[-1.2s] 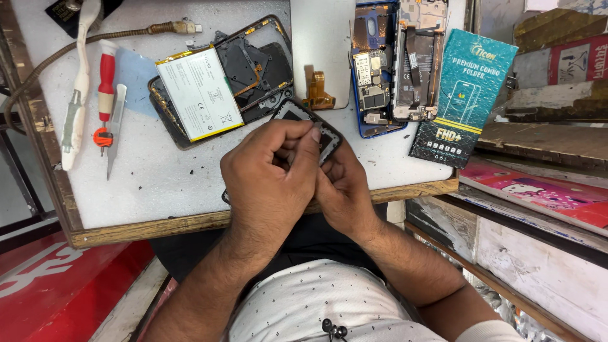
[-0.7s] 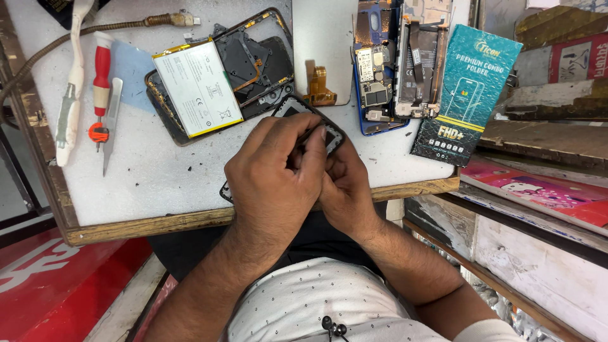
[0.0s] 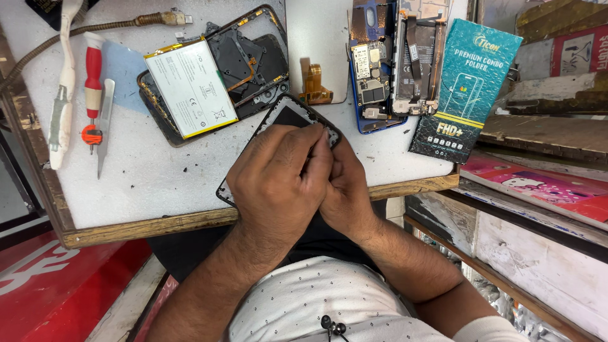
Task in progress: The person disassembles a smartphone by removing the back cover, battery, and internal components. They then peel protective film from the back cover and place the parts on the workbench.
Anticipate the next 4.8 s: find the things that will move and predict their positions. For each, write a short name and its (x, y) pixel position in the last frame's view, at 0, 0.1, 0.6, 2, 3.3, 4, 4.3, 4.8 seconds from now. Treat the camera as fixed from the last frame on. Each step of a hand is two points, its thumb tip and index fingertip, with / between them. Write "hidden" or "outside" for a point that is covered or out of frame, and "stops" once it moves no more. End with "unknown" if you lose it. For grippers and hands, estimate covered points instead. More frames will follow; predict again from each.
black and silver phone frame: (278, 161) (278, 161) (277, 162) (275, 159) (276, 160) (277, 164) (285, 166) (291, 178)
left hand: (320, 135)/(316, 129) (320, 135)/(316, 129) (335, 145)/(330, 140) (314, 133)/(311, 125) (315, 136)/(312, 131) (329, 144)/(326, 139) (313, 154)/(312, 143) (260, 175)/(261, 155)
right hand: (306, 173)/(311, 133) (306, 170)/(311, 133) (299, 174)/(312, 150) (305, 164)/(307, 130) (305, 163)/(304, 135) (299, 171)/(307, 146) (312, 159)/(307, 133) (317, 160)/(305, 124)

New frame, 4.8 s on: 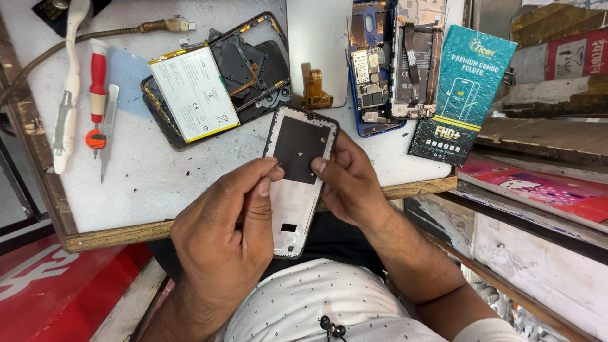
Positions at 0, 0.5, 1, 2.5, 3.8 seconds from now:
black and silver phone frame: (294, 182) (287, 179) (280, 181) (279, 189) (279, 200)
left hand: (266, 179)/(266, 160) (282, 171)/(278, 158) (326, 160)/(324, 146) (298, 190)/(306, 172) (240, 161)/(233, 152)
right hand: (319, 164)/(307, 129) (318, 174)/(310, 139) (310, 188)/(309, 147) (306, 195)/(298, 127) (331, 231)/(323, 194)

